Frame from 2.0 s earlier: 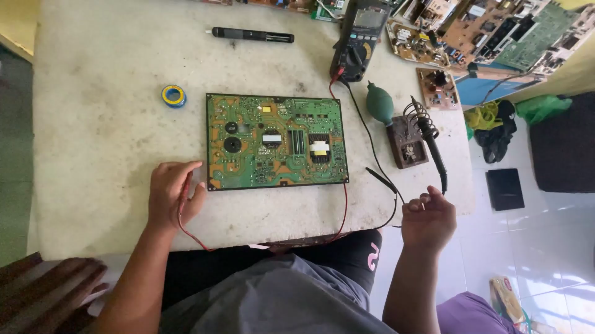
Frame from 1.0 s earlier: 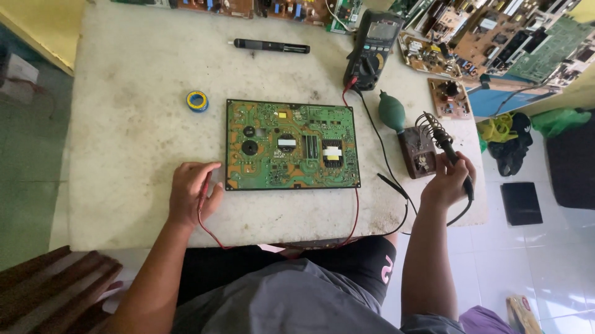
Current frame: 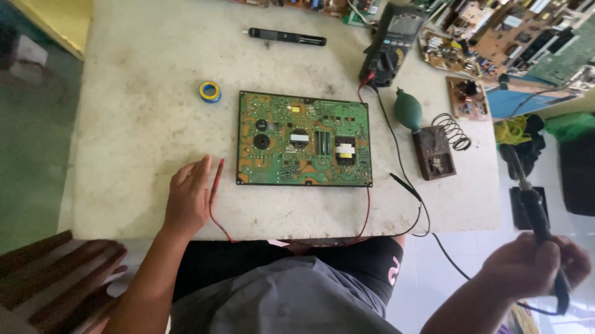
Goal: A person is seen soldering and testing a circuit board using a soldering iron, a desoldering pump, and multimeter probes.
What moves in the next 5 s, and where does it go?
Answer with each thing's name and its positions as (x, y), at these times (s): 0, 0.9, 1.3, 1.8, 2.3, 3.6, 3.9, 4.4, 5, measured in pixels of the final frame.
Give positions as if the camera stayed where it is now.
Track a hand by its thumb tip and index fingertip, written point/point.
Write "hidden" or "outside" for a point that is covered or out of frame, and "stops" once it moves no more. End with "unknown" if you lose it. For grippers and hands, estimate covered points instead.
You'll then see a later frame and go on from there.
black soldering iron: (535, 212) (357, 190) (364, 148) (318, 140) (320, 132) (296, 137) stops
blue solder wire spool: (210, 91) (204, 98) (205, 127) (212, 118) (205, 117) (212, 121) stops
left hand: (214, 186)/(208, 157) (208, 103)/(201, 102) (204, 127)/(215, 127) (231, 121)/(220, 111) (223, 111)/(221, 112) (227, 117)/(223, 121) stops
right hand: (545, 247)/(558, 248) (398, 206)/(388, 189) (427, 174)/(397, 159) (322, 148)/(331, 150) (330, 142)/(337, 147) (298, 145)/(305, 145) (300, 144)/(305, 145) (300, 144)/(304, 144) (295, 145)/(300, 145)

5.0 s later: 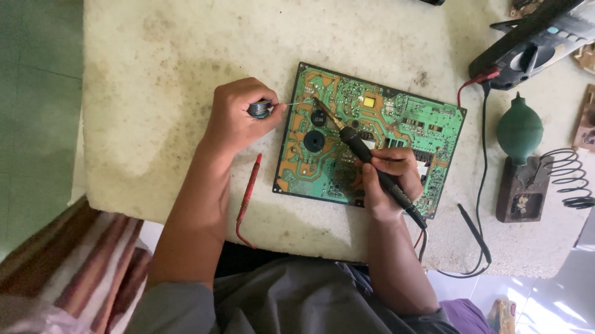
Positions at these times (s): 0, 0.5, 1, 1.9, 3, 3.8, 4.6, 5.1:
black soldering iron: (362, 152) (362, 151) (361, 152) (361, 151) (418, 198) (454, 237) (411, 215) (405, 219)
blue solder wire spool: (259, 109) (260, 109) (259, 109) (260, 109) (233, 97) hidden (282, 267) (314, 223)
left hand: (279, 101)/(273, 109) (279, 101)/(273, 109) (279, 100)/(273, 109) (279, 102)/(274, 109) (265, 96)/(256, 90) outside (321, 255)/(320, 262) (322, 205)/(321, 211)
right hand: (362, 162)/(369, 163) (363, 161)/(369, 162) (361, 161)/(368, 162) (361, 161)/(367, 163) (436, 219)/(439, 214) (471, 264)/(475, 261) (419, 238)/(422, 229) (411, 237)/(414, 230)

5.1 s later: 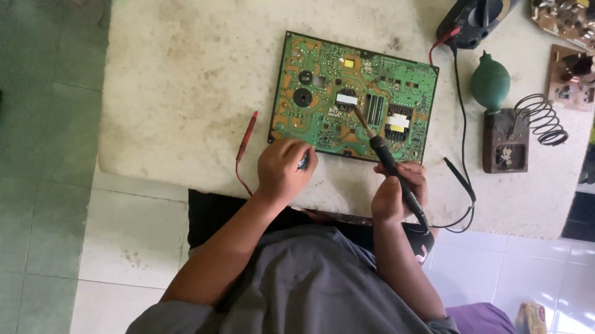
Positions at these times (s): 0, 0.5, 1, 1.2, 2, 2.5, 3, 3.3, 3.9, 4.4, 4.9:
black soldering iron: (388, 161) (374, 160) (357, 145) (341, 141) (335, 144) stops
blue solder wire spool: (303, 161) (292, 163) (240, 89) (241, 92) (245, 91) stops
left hand: (310, 145)/(309, 149) (318, 151)/(314, 152) (259, 97)/(259, 95) (260, 100)/(259, 99) stops
right hand: (395, 175)/(398, 172) (382, 175)/(384, 171) (361, 158)/(365, 154) (346, 151)/(349, 148) (338, 155)/(342, 154) (340, 157)/(343, 155) (338, 156)/(341, 154) stops

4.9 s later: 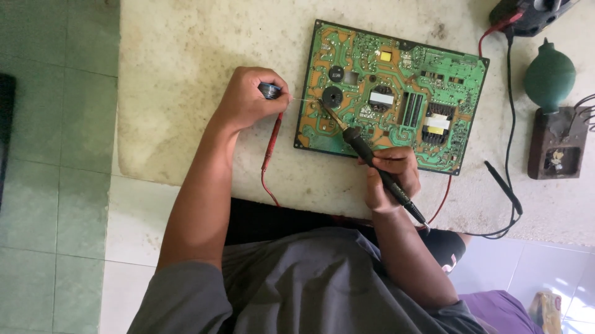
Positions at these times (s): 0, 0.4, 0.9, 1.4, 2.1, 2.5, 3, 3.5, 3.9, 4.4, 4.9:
black soldering iron: (365, 152) (365, 152) (365, 152) (364, 152) (364, 152) (364, 153) (364, 152) (449, 172) (446, 189) (447, 183) (448, 181)
blue solder wire spool: (270, 90) (269, 90) (270, 90) (269, 90) (269, 90) (269, 90) (269, 90) (237, 74) (242, 77) stops
left hand: (289, 101)/(288, 100) (291, 101)/(287, 99) (290, 101)/(287, 99) (290, 100)/(287, 99) (291, 102)/(287, 99) (291, 102)/(288, 100) (291, 102)/(288, 99) (263, 72)/(259, 75) (266, 69)/(264, 70) (269, 71)/(269, 71) (270, 73)/(268, 73)
right hand: (367, 165)/(370, 163) (369, 165)/(372, 164) (368, 165)/(371, 165) (369, 166)/(372, 164) (370, 167)/(373, 165) (369, 167)/(373, 165) (370, 167)/(373, 164) (480, 189)/(476, 177) (477, 199)/(472, 192) (479, 195)/(472, 187) (479, 194)/(472, 185)

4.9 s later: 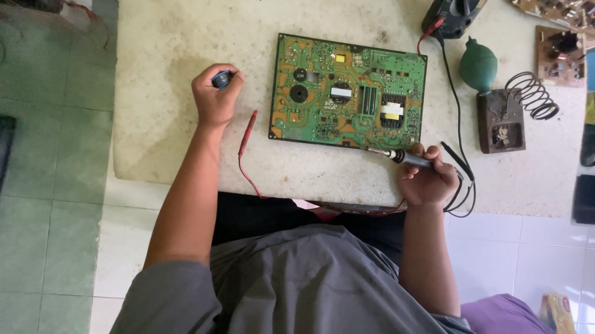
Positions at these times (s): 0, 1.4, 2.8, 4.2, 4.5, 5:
black soldering iron: (409, 159) (416, 156) (373, 146) stops
blue solder wire spool: (222, 80) (310, 166) (313, 136) stops
left hand: (243, 75)/(241, 74) (320, 154)/(320, 157) (317, 122)/(318, 126) stops
right hand: (437, 166)/(429, 158) (443, 169)/(436, 158) (382, 157)/(382, 153) stops

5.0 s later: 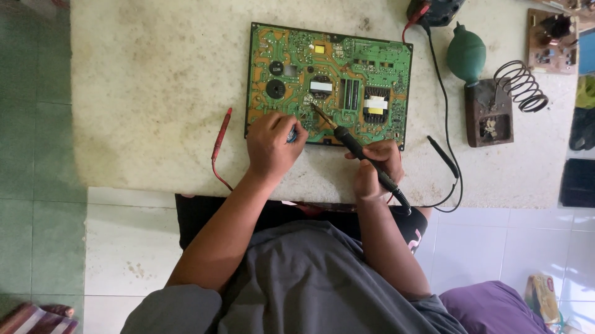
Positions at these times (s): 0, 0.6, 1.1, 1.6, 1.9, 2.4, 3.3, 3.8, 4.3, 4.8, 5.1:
black soldering iron: (354, 148) (355, 147) (354, 148) (354, 147) (354, 147) (354, 147) (376, 139) (376, 139) (375, 140) (374, 142) (367, 140)
blue solder wire spool: (293, 135) (292, 135) (292, 135) (292, 135) (292, 135) (292, 135) (182, 96) (189, 98) (189, 98) (219, 87) (232, 77)
left hand: (295, 122)/(295, 125) (294, 122)/(295, 125) (294, 122)/(295, 125) (295, 123)/(295, 125) (294, 122)/(296, 125) (294, 122)/(296, 125) (193, 85)/(194, 87) (200, 86)/(200, 91) (203, 86)/(202, 91) (240, 95)/(241, 92) (254, 83)/(251, 84)
right hand: (364, 161)/(365, 155) (364, 160)/(364, 155) (364, 160)/(365, 155) (364, 161)/(365, 155) (364, 161)/(366, 155) (365, 161)/(366, 156) (390, 155)/(391, 152) (390, 155)/(393, 152) (390, 155)/(393, 153) (385, 157)/(387, 154) (380, 155)/(383, 152)

